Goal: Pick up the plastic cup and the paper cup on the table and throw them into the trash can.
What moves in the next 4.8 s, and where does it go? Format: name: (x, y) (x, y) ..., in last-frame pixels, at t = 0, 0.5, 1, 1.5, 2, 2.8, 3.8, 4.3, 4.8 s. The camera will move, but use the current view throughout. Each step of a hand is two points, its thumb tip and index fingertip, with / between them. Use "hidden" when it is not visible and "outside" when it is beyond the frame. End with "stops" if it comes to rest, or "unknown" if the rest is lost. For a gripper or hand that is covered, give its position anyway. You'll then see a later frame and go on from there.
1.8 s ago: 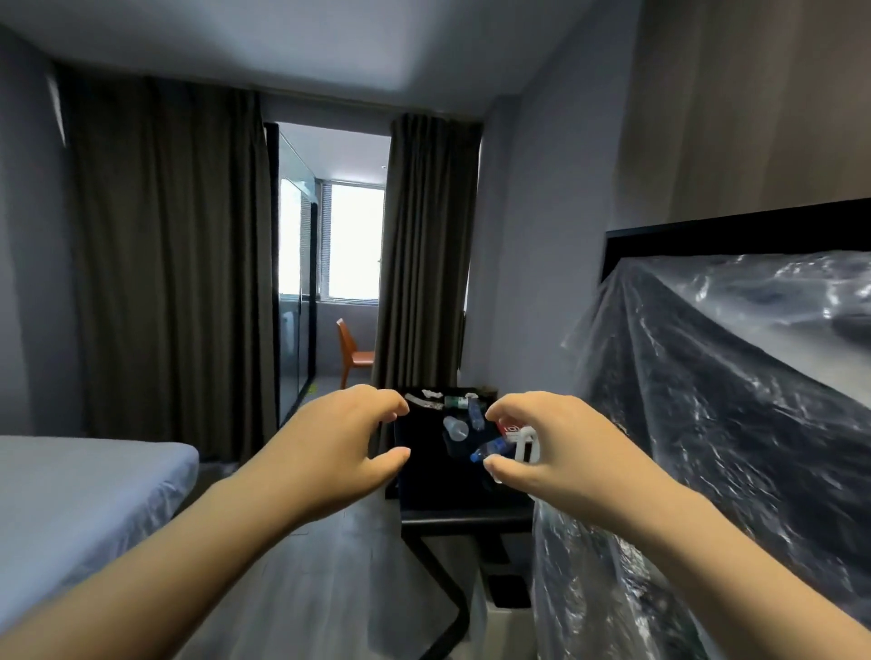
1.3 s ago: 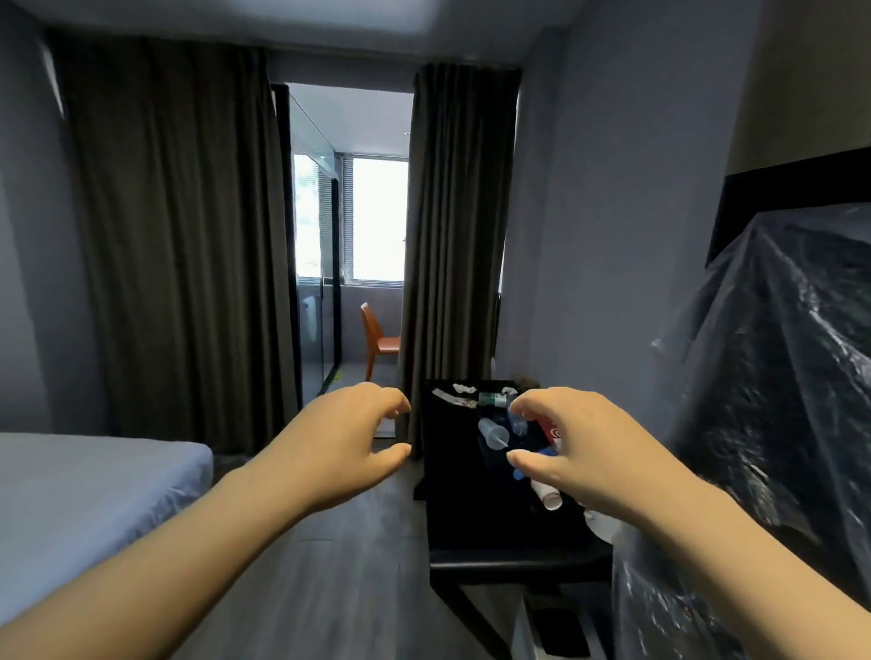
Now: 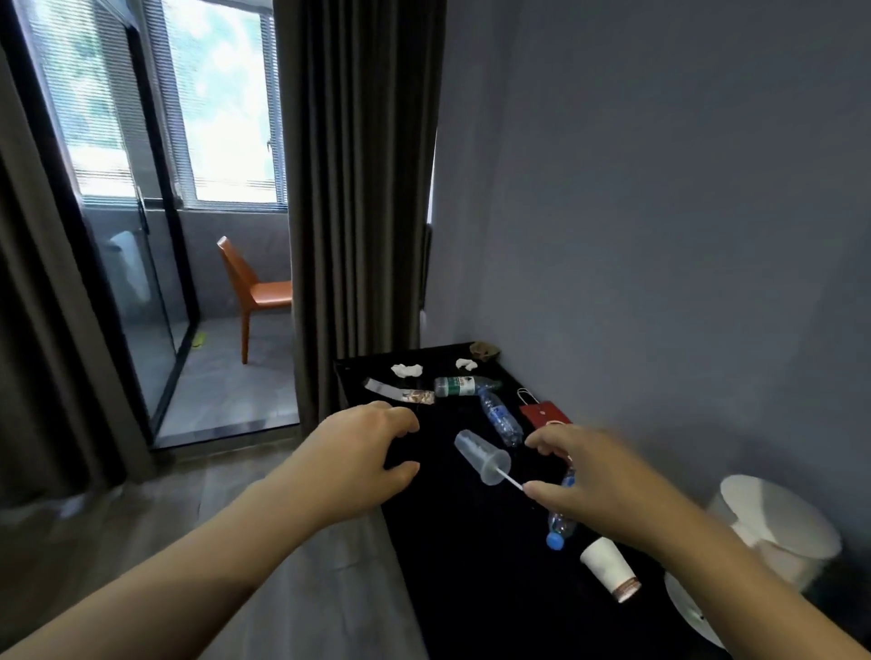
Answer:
clear plastic cup with straw: (482, 456) (482, 456) (482, 456) (482, 456) (479, 456) (473, 471) (469, 474) (467, 467) (495, 450)
white paper cup: (610, 569) (610, 569) (610, 569) (610, 569) (609, 570) (594, 597) (565, 513) (570, 510) (566, 493)
left hand: (424, 457)/(428, 415) (436, 407)/(441, 389) (438, 391)/(448, 383) (469, 417)/(484, 409) (491, 450)/(511, 441) (487, 464)/(504, 457) (487, 457)/(495, 447) (491, 446)/(491, 439) (512, 423)/(519, 418)
right hand: (521, 482)/(515, 442) (516, 435)/(522, 411) (498, 439)/(513, 429) (528, 464)/(545, 458) (584, 530)/(613, 527) (573, 540)/(608, 562) (540, 469)/(575, 481) (542, 466)/(576, 473) (533, 436)/(564, 453)

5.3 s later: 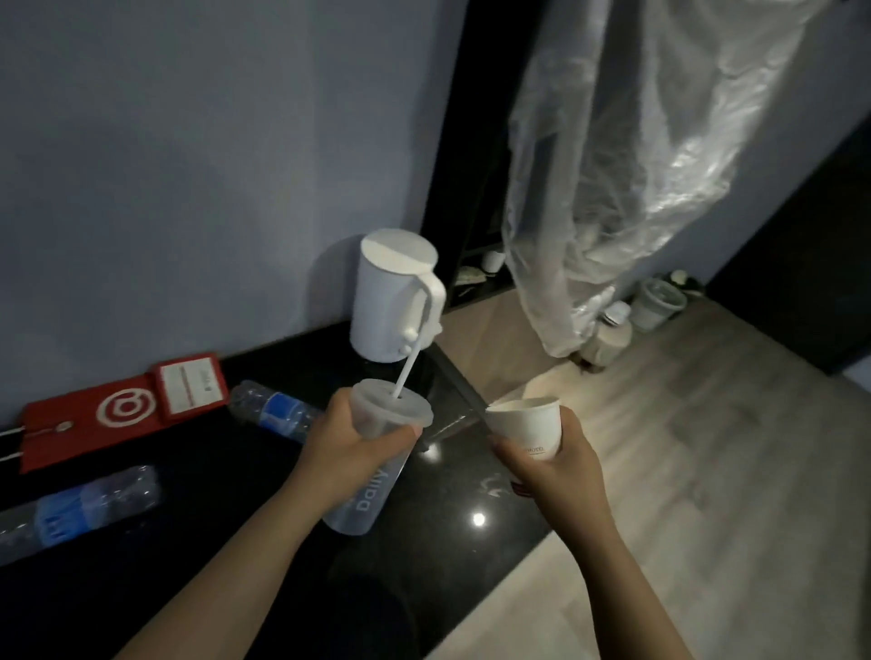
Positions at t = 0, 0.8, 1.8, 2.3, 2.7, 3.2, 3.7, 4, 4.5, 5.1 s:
clear plastic cup with straw: (372, 457) outside outside outside outside outside outside (837, 214) (797, 215) (740, 236)
white paper cup: (527, 438) outside outside outside outside outside outside outside (834, 221) (776, 240)
left hand: (421, 427)/(381, 390) outside outside outside outside outside outside/(870, 214) (844, 215)/(833, 204) (802, 217)/(788, 209) (746, 240)/(728, 233)
right hand: (493, 440)/(523, 417) outside outside outside outside outside outside outside (831, 217)/(833, 217) (773, 238)/(774, 239)

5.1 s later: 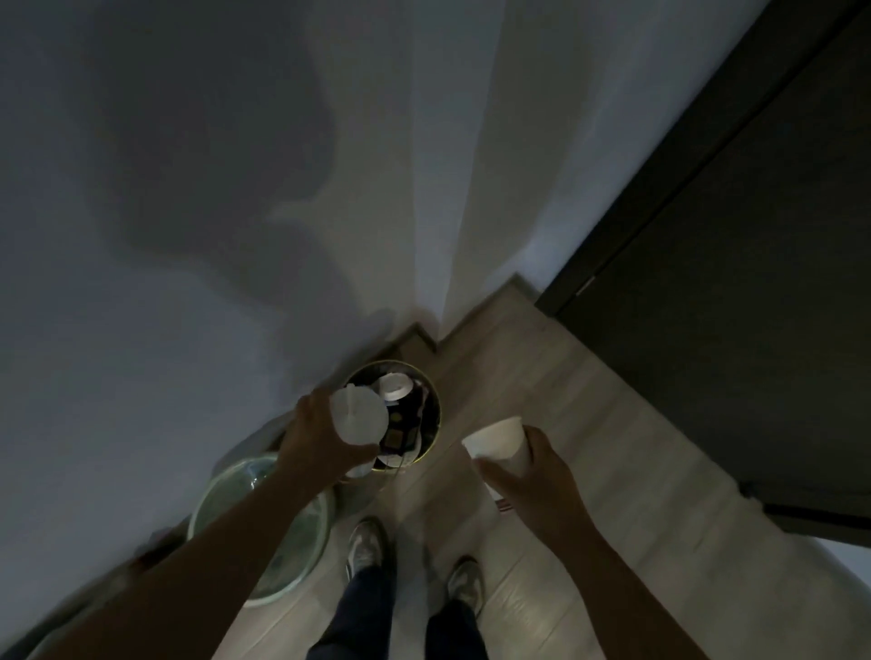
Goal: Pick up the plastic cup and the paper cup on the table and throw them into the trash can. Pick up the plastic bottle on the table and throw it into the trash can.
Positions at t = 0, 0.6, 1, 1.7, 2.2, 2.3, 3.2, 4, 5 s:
clear plastic cup with straw: (358, 425) (382, 389) (383, 392) (375, 374) (375, 374) (375, 374) hidden hidden hidden
white paper cup: (501, 456) (449, 430) (424, 411) (406, 398) (406, 398) (406, 398) hidden hidden hidden
left hand: (377, 450)/(332, 393) (396, 410)/(367, 371) (389, 417)/(370, 378) (368, 423)/(352, 391) (338, 430)/(322, 390) (314, 416)/(288, 362) unknown
right hand: (475, 458)/(504, 429) (432, 431)/(455, 415) (412, 423)/(434, 401) (415, 424)/(425, 409) (413, 420)/(417, 397) (402, 389)/(403, 362) unknown

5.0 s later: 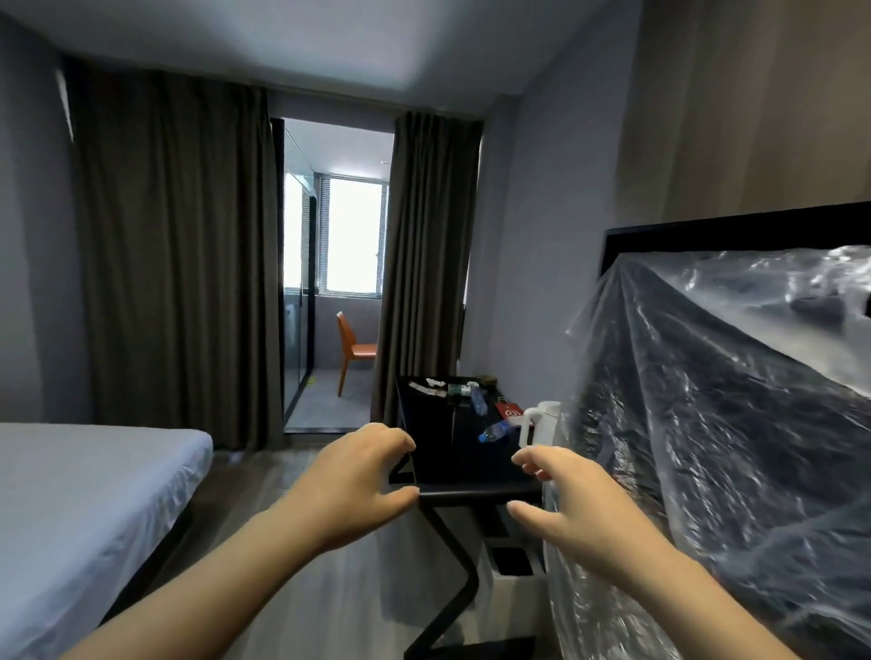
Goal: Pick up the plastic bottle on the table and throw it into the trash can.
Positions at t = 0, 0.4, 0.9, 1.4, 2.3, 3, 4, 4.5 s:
clear water bottle with blue label: (498, 430) (498, 430) (498, 430) (498, 430) (498, 430) (495, 430) (497, 445) (480, 398)
clear water bottle with blue label: (478, 399) (478, 399) (478, 399) (478, 399) (478, 399) (478, 399) (476, 401) (468, 367)
left hand: (425, 483)/(425, 437) (361, 420)/(363, 397) (360, 374)/(362, 360) (369, 359)/(373, 351) (437, 360)/(442, 357) (468, 388)/(478, 386) (478, 408)/(486, 406) (480, 362)/(482, 374)
right hand: (506, 500)/(505, 450) (414, 426)/(418, 399) (394, 377)/(400, 363) (396, 364)/(403, 355) (460, 372)/(470, 370) (484, 408)/(503, 410) (493, 422)/(513, 424) (480, 374)/(489, 371)

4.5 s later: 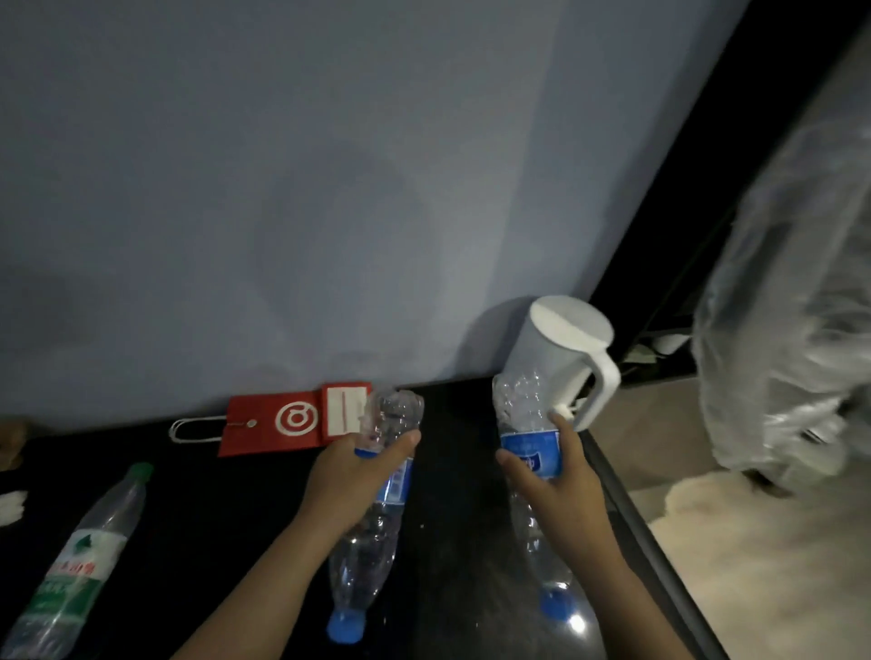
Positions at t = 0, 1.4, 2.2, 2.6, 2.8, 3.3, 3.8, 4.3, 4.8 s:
clear water bottle with blue label: (535, 487) outside outside outside outside outside outside outside outside
clear water bottle with blue label: (374, 506) outside outside outside outside outside outside outside outside
left hand: (417, 437)/(402, 449) outside outside outside outside outside outside outside outside
right hand: (504, 456)/(539, 415) outside outside outside outside outside outside outside outside

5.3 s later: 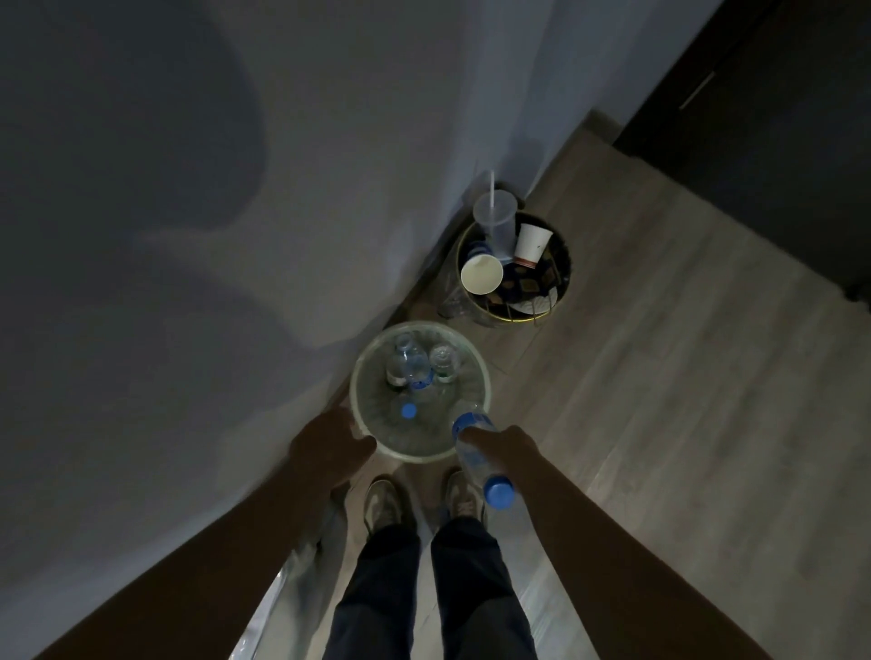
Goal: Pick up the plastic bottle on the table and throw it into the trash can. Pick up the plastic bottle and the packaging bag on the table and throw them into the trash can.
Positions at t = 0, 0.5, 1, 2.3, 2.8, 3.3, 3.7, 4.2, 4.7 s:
clear water bottle with blue label: (479, 449) (437, 413) (437, 413) hidden hidden hidden hidden hidden hidden
left hand: (369, 431)/(348, 410) (361, 438)/(349, 413) (371, 509)/(343, 456) unknown
right hand: (460, 431)/(486, 442) (466, 427)/(479, 402) (538, 468)/(524, 400) unknown

